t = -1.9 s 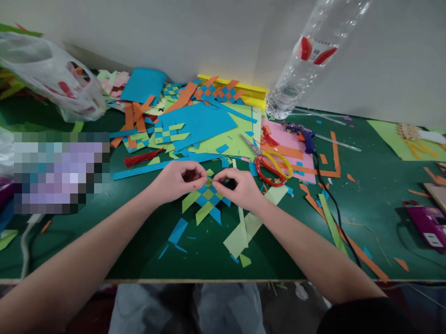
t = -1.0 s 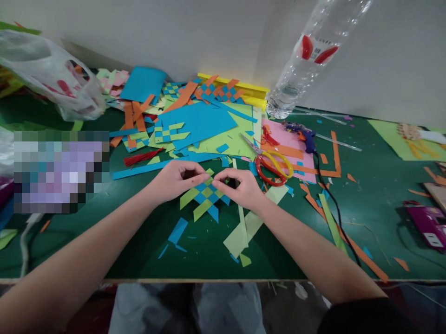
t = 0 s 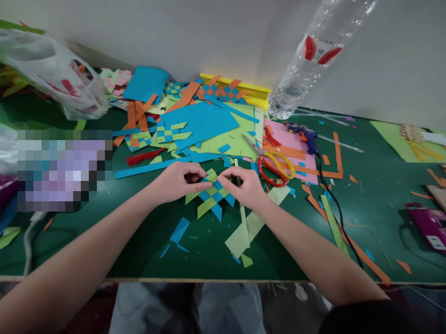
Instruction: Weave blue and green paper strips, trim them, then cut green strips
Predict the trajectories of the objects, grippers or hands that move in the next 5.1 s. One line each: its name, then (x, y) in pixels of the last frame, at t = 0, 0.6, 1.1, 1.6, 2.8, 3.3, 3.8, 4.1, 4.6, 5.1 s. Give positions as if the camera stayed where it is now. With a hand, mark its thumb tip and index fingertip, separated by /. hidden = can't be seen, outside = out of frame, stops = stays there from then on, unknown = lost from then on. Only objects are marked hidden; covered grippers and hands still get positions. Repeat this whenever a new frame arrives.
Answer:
left hand: (212, 183)/(203, 183) (211, 190)/(211, 185) (208, 187)/(209, 185) (208, 185)/(207, 185) (208, 185)/(208, 188) (208, 184)/(207, 187) (208, 185)/(207, 188) (208, 184)/(208, 185) (209, 174)/(209, 164) (209, 176)/(210, 175)
right hand: (219, 177)/(220, 183) (229, 167)/(225, 177) (213, 188)/(217, 192) (215, 187)/(218, 192) (272, 126)/(266, 128) unknown

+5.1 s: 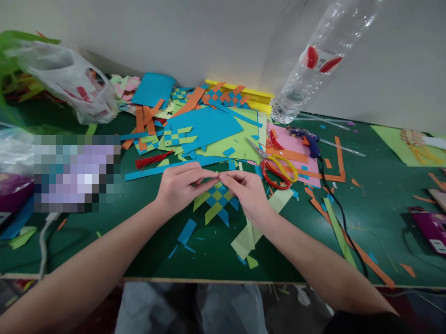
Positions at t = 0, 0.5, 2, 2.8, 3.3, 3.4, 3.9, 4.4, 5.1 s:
right hand: (219, 175)/(216, 177) (220, 182)/(218, 182) (219, 184)/(219, 188) (220, 183)/(219, 189) (220, 183)/(219, 189) (220, 183)/(218, 188) (219, 183)/(217, 186) (222, 183)/(221, 187) (242, 170)/(236, 172)

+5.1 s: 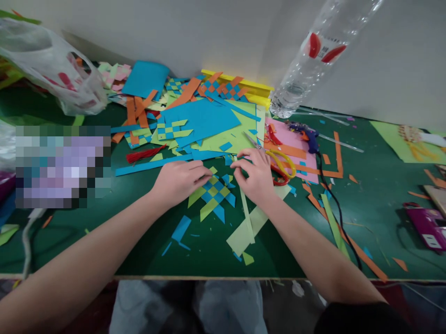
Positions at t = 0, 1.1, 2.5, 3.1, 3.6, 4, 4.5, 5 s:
right hand: (239, 165)/(232, 167) (219, 183)/(224, 184) (220, 184)/(219, 189) (218, 186)/(214, 187) (222, 180)/(215, 179) (219, 184)/(216, 187) (221, 180)/(217, 184) (221, 180)/(215, 182)

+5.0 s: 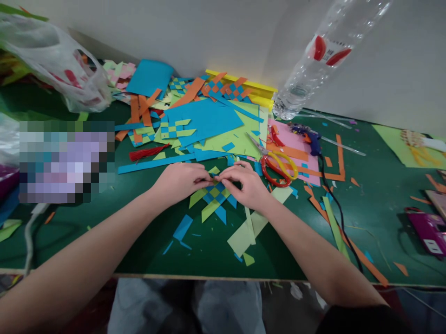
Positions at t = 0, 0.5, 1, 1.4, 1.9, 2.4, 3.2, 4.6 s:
blue and green woven paper fish: (216, 194) (216, 194) (216, 194) (216, 194) (216, 194) (216, 194) (216, 193) (223, 159)
left hand: (211, 182)/(207, 184) (210, 182)/(212, 180) (211, 183)/(211, 183) (211, 182)/(210, 183) (208, 183)/(215, 179) (209, 183)/(214, 179) (215, 195)/(215, 177) (209, 163)/(207, 169)
right hand: (224, 180)/(217, 182) (222, 184)/(219, 185) (221, 185)/(217, 186) (221, 185)/(218, 187) (224, 180)/(222, 184) (224, 180)/(225, 184) (233, 177)/(228, 181) (242, 158)/(236, 174)

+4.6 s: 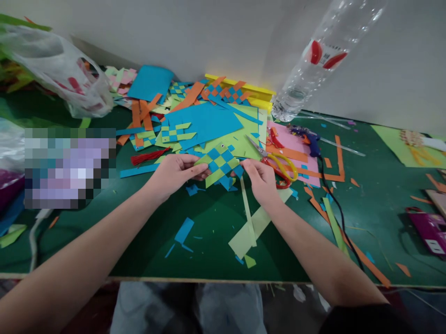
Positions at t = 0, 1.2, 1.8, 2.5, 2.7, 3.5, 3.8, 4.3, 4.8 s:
blue and green woven paper fish: (223, 162) (188, 144) (215, 173) (218, 178) (218, 177) (217, 188) stops
tiny googly eye: (222, 146) hidden (212, 158) (218, 163) (218, 162) (217, 174) stops
left hand: (209, 166)/(207, 172) (181, 142)/(181, 148) (205, 167)/(203, 166) (211, 170)/(211, 168) (210, 169)/(210, 167) (160, 143)/(157, 144) (165, 145)/(159, 149) (168, 147)/(159, 150) (165, 135)/(164, 133)
right hand: (242, 161)/(236, 177) (241, 162)/(236, 176) (237, 167)/(238, 157) (227, 174)/(229, 174) (227, 174)/(229, 174) (227, 175)/(227, 178) (230, 173)/(231, 181) stops

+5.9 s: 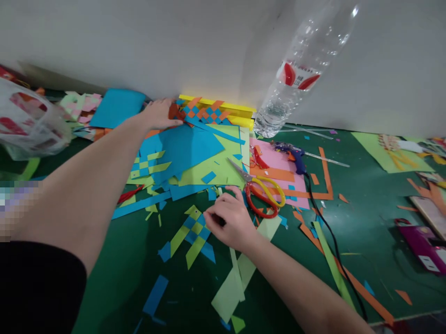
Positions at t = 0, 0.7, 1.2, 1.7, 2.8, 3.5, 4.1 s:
orange and blue woven paper piece: (205, 112) (195, 104) (129, 72) hidden hidden hidden hidden
red tassel with metal ring: hidden hidden hidden hidden hidden (121, 51) (181, 126)
left hand: (182, 121)/(175, 100) (171, 106)/(169, 94) (98, 70)/(115, 64) unknown
right hand: (206, 212)/(209, 221) (206, 211)/(209, 222) (206, 211)/(209, 220) (205, 211)/(209, 221) (205, 211)/(209, 220) (205, 212)/(211, 224) (214, 206)/(212, 197)

